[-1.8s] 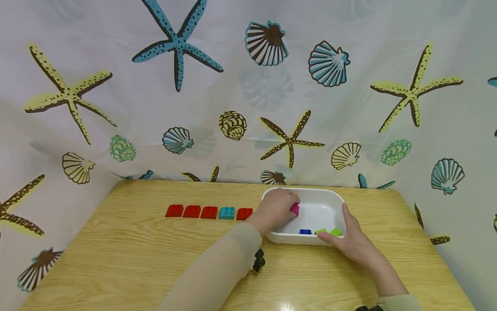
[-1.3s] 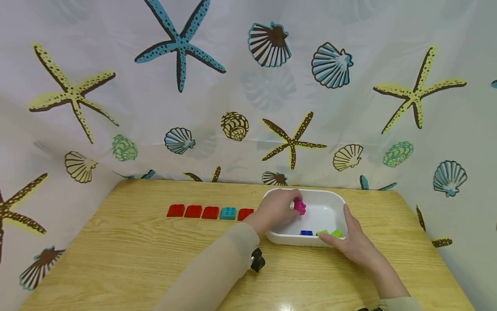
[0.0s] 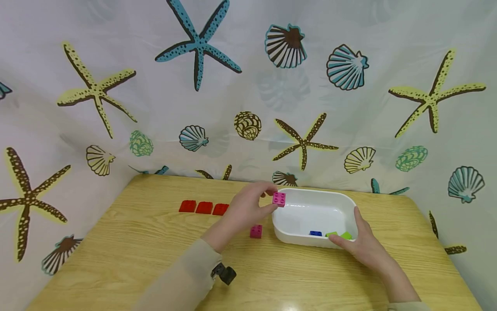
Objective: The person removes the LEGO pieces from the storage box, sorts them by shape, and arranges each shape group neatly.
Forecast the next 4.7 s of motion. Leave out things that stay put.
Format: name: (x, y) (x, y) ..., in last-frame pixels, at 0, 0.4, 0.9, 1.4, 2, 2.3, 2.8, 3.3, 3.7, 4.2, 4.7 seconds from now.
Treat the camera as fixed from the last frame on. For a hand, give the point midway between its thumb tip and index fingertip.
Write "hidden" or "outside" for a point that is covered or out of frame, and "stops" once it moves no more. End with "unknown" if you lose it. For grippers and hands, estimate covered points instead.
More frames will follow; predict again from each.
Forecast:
pink square LEGO brick: (279, 199) (258, 203) (241, 214) (238, 227) stops
left hand: (262, 195) (244, 199) (229, 209) (227, 220) (225, 222) (226, 221) (229, 212) (266, 203) (290, 204) (299, 207) (302, 216)

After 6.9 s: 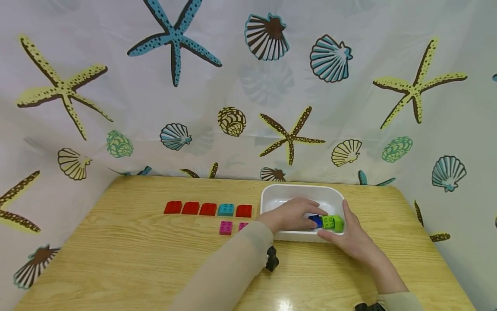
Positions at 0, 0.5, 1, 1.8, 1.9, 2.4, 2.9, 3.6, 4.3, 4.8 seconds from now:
dark blue square LEGO brick: (315, 221) (313, 216) (313, 216) (308, 204) (305, 204) (277, 201) (240, 204) (210, 216) (207, 226) (207, 227)
left hand: (302, 213) (298, 210) (296, 211) (290, 200) (287, 199) (261, 197) (228, 200) (200, 210) (196, 218) (197, 219)

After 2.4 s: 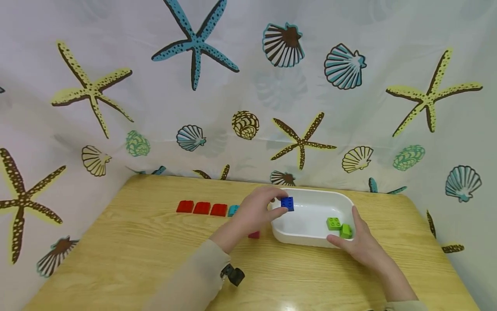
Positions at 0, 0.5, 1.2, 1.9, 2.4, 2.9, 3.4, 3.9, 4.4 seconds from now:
dark blue square LEGO brick: (287, 204) (251, 205) (221, 216) (217, 226) stops
left hand: (271, 199) (239, 201) (211, 210) (207, 218) (207, 219) (207, 216) (225, 201) (277, 196) (302, 200)

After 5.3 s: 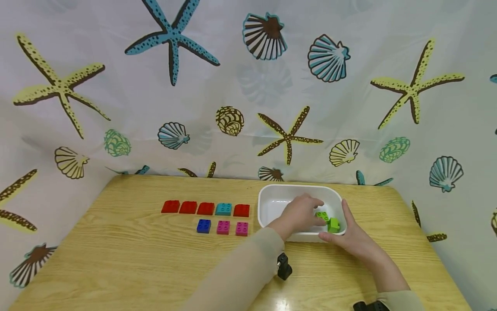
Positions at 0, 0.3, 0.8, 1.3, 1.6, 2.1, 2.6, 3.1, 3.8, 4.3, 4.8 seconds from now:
lime green square LEGO brick: (322, 217) (322, 217) (322, 216) (321, 216) (317, 211) (313, 201) (290, 200) (252, 205) (200, 212) (186, 221) (185, 225)
left hand: (304, 208) (303, 211) (302, 212) (302, 211) (298, 206) (293, 197) (273, 195) (239, 200) (191, 206) (178, 214) (178, 218)

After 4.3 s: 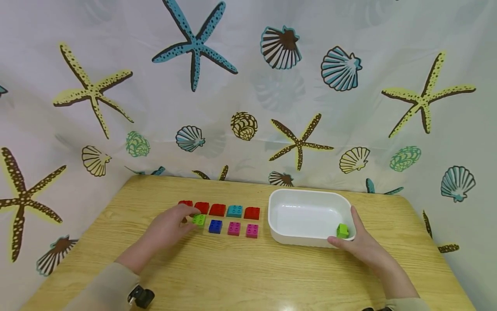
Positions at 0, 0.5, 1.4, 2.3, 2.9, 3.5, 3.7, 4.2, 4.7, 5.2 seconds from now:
left hand: (192, 213) (191, 217) (191, 214) (257, 196) (297, 199) (317, 209) (320, 214) (322, 219) stops

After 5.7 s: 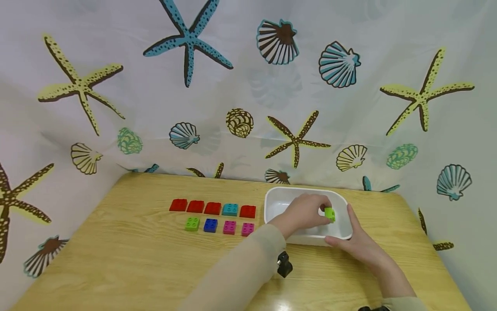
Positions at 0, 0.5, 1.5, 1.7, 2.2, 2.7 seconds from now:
lime green square LEGO brick: (330, 213) (312, 206) (234, 207) (215, 208) (182, 215) (174, 221)
left hand: (309, 210) (293, 200) (221, 203) (203, 203) (174, 209) (167, 214)

